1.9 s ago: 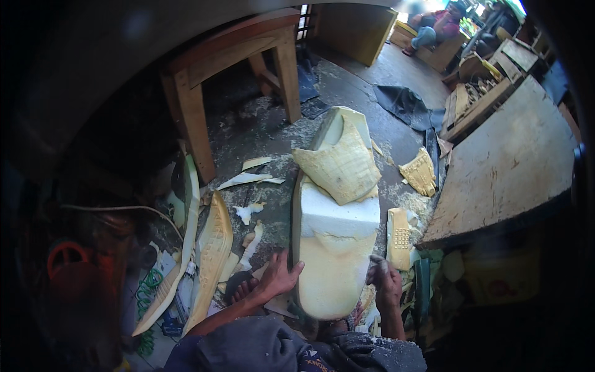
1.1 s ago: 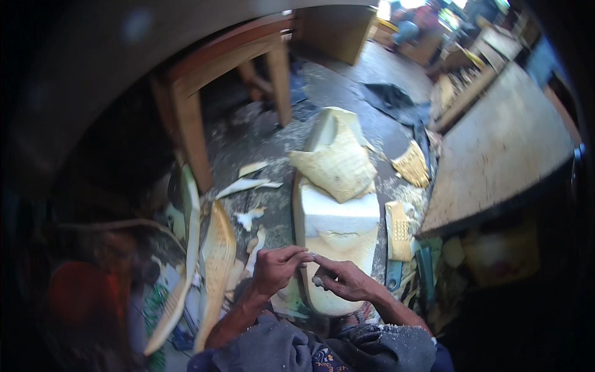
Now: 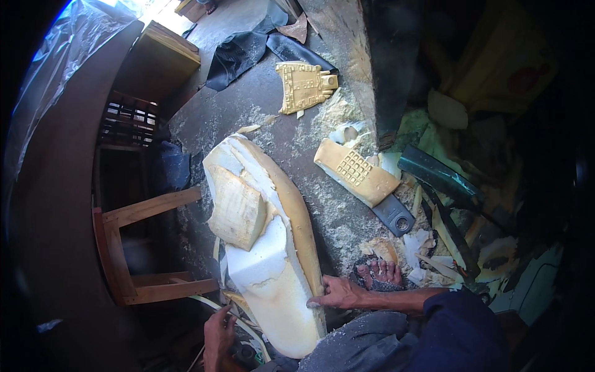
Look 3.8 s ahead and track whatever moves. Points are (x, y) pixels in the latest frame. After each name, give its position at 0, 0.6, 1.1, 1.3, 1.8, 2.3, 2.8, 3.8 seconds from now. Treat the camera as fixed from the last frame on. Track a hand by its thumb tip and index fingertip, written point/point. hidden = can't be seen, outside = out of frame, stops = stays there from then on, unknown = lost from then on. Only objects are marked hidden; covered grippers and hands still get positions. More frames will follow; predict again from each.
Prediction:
large white and yellow foam motorcycle seat: (268, 244) (255, 245) (251, 242) (251, 240) (250, 239) (254, 241) (260, 258) (261, 271)
left hand: (235, 321)/(229, 309) (316, 291)/(311, 274) (313, 295)/(312, 284) (313, 295)/(313, 284) (313, 298)/(312, 285) (317, 290)/(316, 276) (322, 285)/(322, 271) (291, 280)/(288, 283)
right hand: (310, 303)/(319, 287) (317, 323)/(315, 305) (267, 164)/(272, 169) (233, 157)/(242, 161) (230, 159)/(237, 166) (249, 164)/(262, 163) (367, 263)/(369, 261) (372, 241)/(377, 248)

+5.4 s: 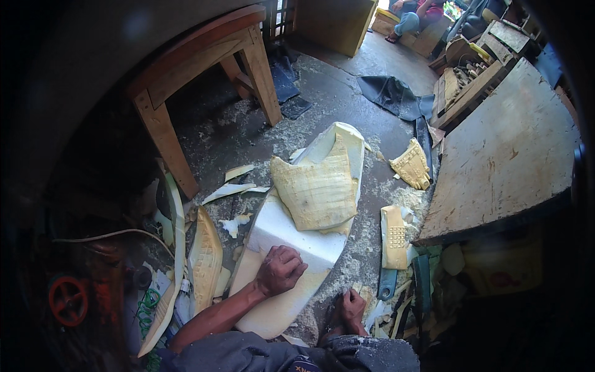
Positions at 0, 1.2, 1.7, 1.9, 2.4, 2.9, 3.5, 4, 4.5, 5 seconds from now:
large white and yellow foam motorcycle seat: (301, 230) (302, 234) (301, 233) (301, 232) (299, 234) (326, 231) (327, 230) (328, 221) (319, 211) (319, 211)
left hand: (304, 266)/(298, 268) (305, 269)/(297, 270) (303, 266)/(298, 265) (301, 265)/(297, 265) (248, 241)/(238, 230) (283, 246)/(277, 237) (278, 240)/(277, 233) (292, 245)/(302, 227) (274, 336)/(289, 328) (146, 207)/(135, 204)
right hand: (347, 290)/(345, 298) (346, 293)/(345, 301) (346, 291)/(344, 299) (346, 291)/(344, 297) (344, 287)/(342, 292) (360, 245)/(372, 236) (363, 272)/(375, 258) (351, 306)/(349, 300) (345, 305)/(343, 300) (353, 299)/(350, 300)

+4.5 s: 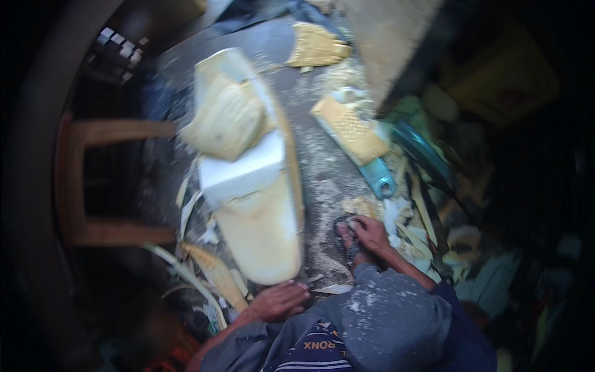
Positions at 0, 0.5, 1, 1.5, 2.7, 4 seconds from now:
plastic glue bottle with blue label: hidden hidden (157, 290) (167, 244) (138, 265) (194, 236)
left hand: (299, 303)/(305, 288) (165, 270)/(160, 275) (157, 283)/(159, 279) (157, 239)/(172, 222) (101, 264)/(134, 265) (160, 220)/(188, 231)
right hand: (356, 225)/(354, 221) (361, 213)/(361, 215) (343, 218)/(342, 214) (239, 252)/(229, 211) (231, 296)/(207, 248) (314, 175)/(299, 152)

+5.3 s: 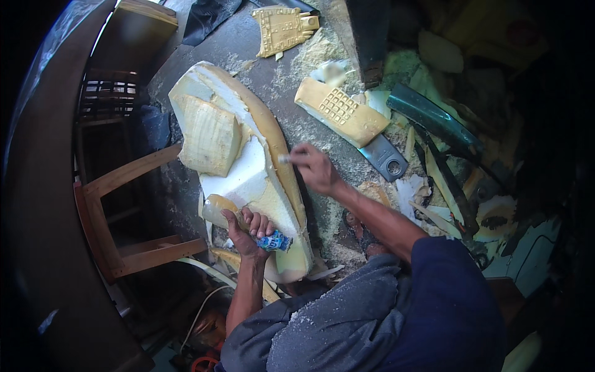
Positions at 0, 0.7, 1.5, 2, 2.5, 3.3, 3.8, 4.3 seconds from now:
plastic glue bottle with blue label: (245, 226) (236, 229) (184, 249) (182, 260) (198, 252) (206, 242) (200, 252) (205, 247)
narrow tapered yellow foam strip: (443, 188) (443, 188) (443, 188) (443, 188) (443, 188) (443, 188) (443, 188) (436, 177)
left hand: (221, 210)/(247, 221) (207, 215)/(236, 223) (152, 248)/(180, 249) (152, 259)/(179, 261) (169, 247)/(198, 247) (176, 234)/(205, 238) (172, 243)/(196, 248) (178, 238)/(203, 242)
right hand: (304, 167)/(286, 164) (321, 222)/(306, 220) (288, 259)/(269, 227) (265, 290)/(242, 251) (303, 176)/(279, 158) (313, 202)/(292, 193) (398, 201)/(396, 186) (440, 179)/(456, 155)

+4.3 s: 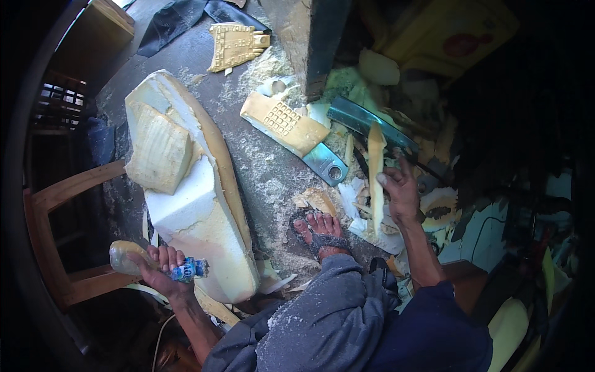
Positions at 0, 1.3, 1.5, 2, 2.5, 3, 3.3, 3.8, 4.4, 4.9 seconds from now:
plastic glue bottle with blue label: (156, 263) (168, 269) (170, 269) (175, 263) (174, 267) (174, 267) (168, 270) (147, 294) (145, 303) (143, 301)
narrow tapered yellow foam strip: (377, 177) (234, 189) (235, 189) (232, 191) (234, 187) (237, 197) (232, 184) (178, 232) (186, 242) (186, 242)
left hand: (128, 254)/(154, 257) (142, 260)/(170, 266) (144, 259)/(171, 265) (147, 252)/(176, 259) (148, 255)/(176, 262) (149, 255)/(177, 261) (142, 261)/(170, 265) (121, 292)/(144, 289) (119, 303)/(141, 299) (118, 302)/(142, 297)
right hand: (381, 177)/(393, 156) (237, 190)/(244, 167) (235, 190)/(243, 167) (233, 190)/(244, 164) (233, 168)/(242, 149) (243, 219)/(248, 199) (250, 199)/(252, 173) (225, 250)/(198, 236) (216, 308)/(194, 276) (222, 309)/(196, 278)

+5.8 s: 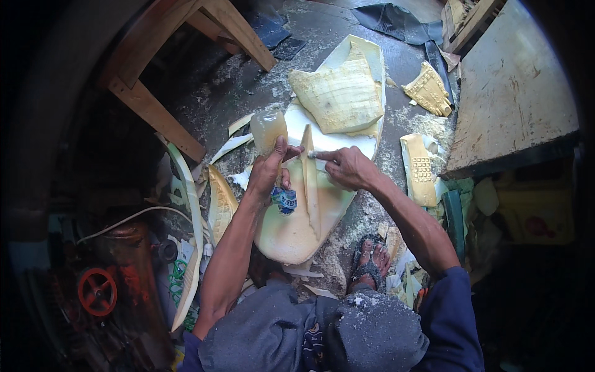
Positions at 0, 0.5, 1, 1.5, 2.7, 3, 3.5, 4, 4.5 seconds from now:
plastic glue bottle with blue label: (276, 161) (277, 165) (263, 168) (251, 166) (245, 174) (276, 169) (276, 174) stops
narrow tapered yellow foam strip: (310, 179) (306, 180) (308, 182) (309, 189) (309, 189) (311, 187) (310, 190) stops
left hand: (279, 135)/(294, 152) (282, 139)/(295, 156) (264, 141)/(284, 158) (242, 139)/(273, 154) (230, 148)/(256, 168) (276, 140)/(293, 162) (281, 145)/(294, 167) (282, 147)/(295, 167) (275, 144)/(291, 164)
right hand: (331, 165)/(315, 156) (332, 213)/(315, 204) (327, 214)/(310, 200) (331, 254)/(313, 241) (328, 223)/(304, 201) (332, 181)/(317, 170) (326, 253)/(310, 244) (333, 247)/(316, 237) (324, 261)/(307, 252)

